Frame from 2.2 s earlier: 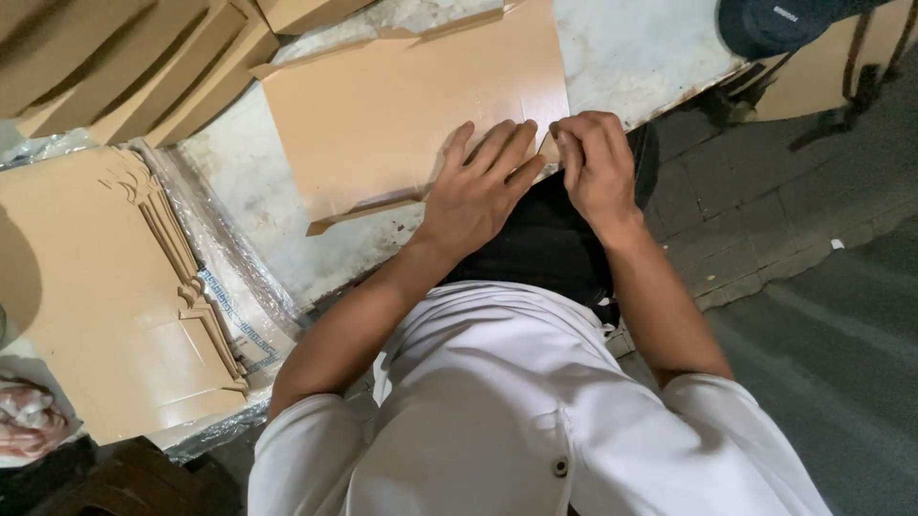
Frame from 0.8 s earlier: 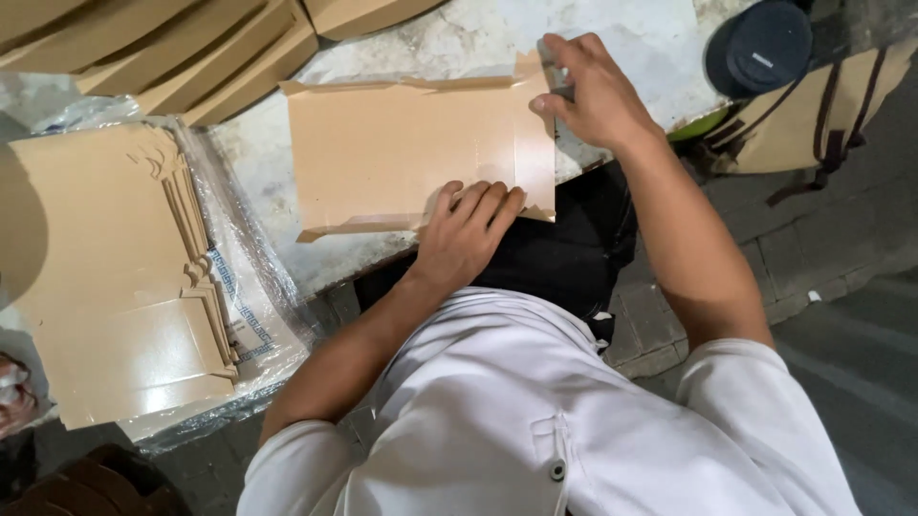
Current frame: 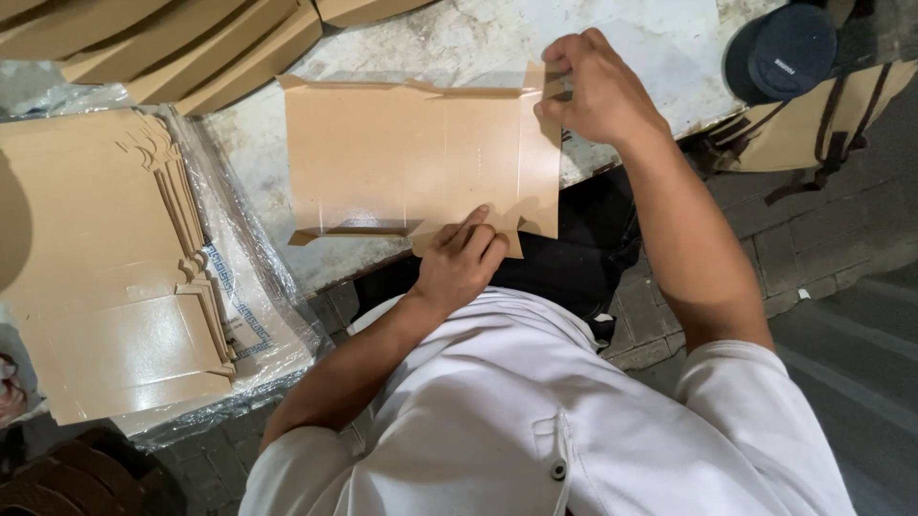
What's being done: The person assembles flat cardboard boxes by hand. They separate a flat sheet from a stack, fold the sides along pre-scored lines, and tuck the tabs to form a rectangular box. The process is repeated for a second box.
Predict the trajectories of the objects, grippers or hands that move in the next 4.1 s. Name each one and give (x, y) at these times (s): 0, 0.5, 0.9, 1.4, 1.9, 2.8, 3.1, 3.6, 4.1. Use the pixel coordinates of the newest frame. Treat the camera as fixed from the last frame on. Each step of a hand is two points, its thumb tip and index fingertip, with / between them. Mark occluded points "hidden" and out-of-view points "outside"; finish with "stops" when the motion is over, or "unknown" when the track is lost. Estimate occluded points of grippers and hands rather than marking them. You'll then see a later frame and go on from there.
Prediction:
brown cardboard box blank: (423, 158) (421, 157) (421, 154) (427, 142) (436, 127) (427, 146) (430, 140) (431, 138) (421, 150)
left hand: (489, 225)/(494, 247) (528, 264)/(508, 197) (520, 130)/(531, 91) (512, 117)/(537, 107) (528, 102)/(557, 79) (548, 92)/(548, 65) (543, 107)/(556, 102) (544, 122)/(551, 101) (549, 263)/(539, 200)
right hand: (542, 105)/(550, 57) (556, 100)/(556, 91) (548, 120)/(543, 113) (566, 127)/(582, 87) (571, 100)/(578, 85) (576, 94)/(569, 88) (575, 96)/(577, 88) (561, 117)/(562, 89) (594, 128)/(583, 86)

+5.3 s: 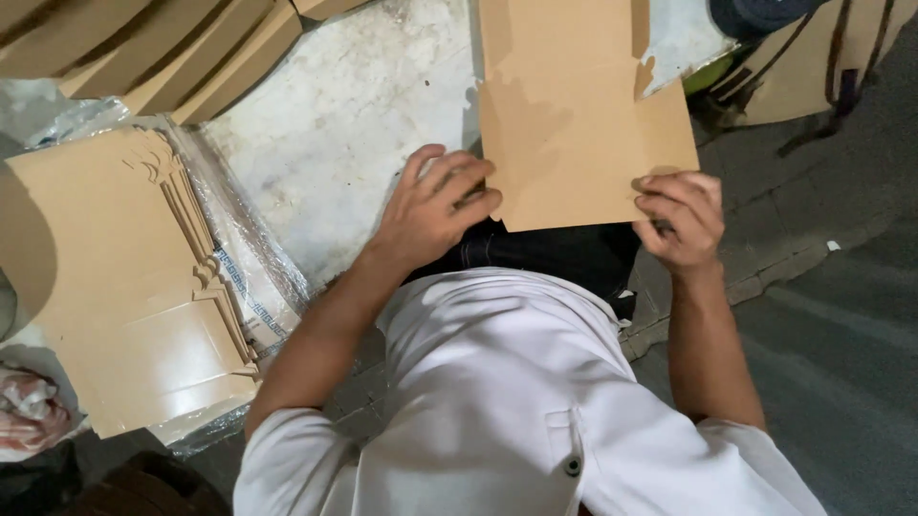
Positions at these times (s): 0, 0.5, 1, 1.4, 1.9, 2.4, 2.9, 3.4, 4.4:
brown cardboard box blank: (567, 89) (559, 45) (543, 70) (545, 48) (545, 44) (535, 58) (532, 59) (529, 60) (531, 44)
left hand: (497, 205)/(498, 200) (485, 179)/(483, 148) (478, 154)/(480, 148) (480, 106)/(480, 101) (482, 114)/(419, 65) (488, 177)/(468, 108) (492, 196)/(482, 187) (473, 165)/(481, 136) (428, 129)/(437, 111)
right hand: (626, 206)/(635, 203) (570, 181)/(578, 178) (565, 168)/(572, 165) (573, 129)/(591, 117) (600, 137)/(651, 114) (560, 191)/(595, 122) (556, 194)/(572, 179) (575, 155)/(564, 125) (600, 130)/(595, 109)

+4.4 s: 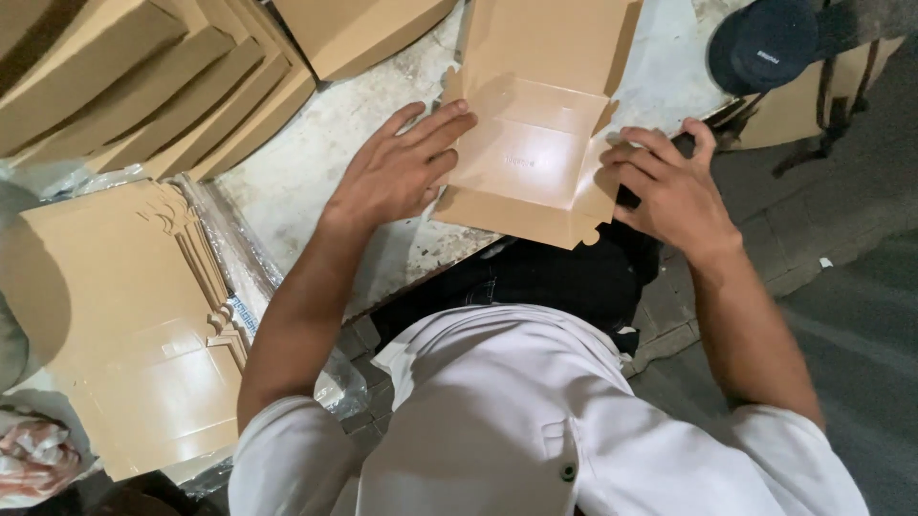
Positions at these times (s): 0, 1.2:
brown cardboard box blank: (539, 103) (550, 69)
left hand: (438, 180)/(447, 164) (481, 139)/(461, 133)
right hand: (606, 184)/(601, 165) (620, 113)/(630, 123)

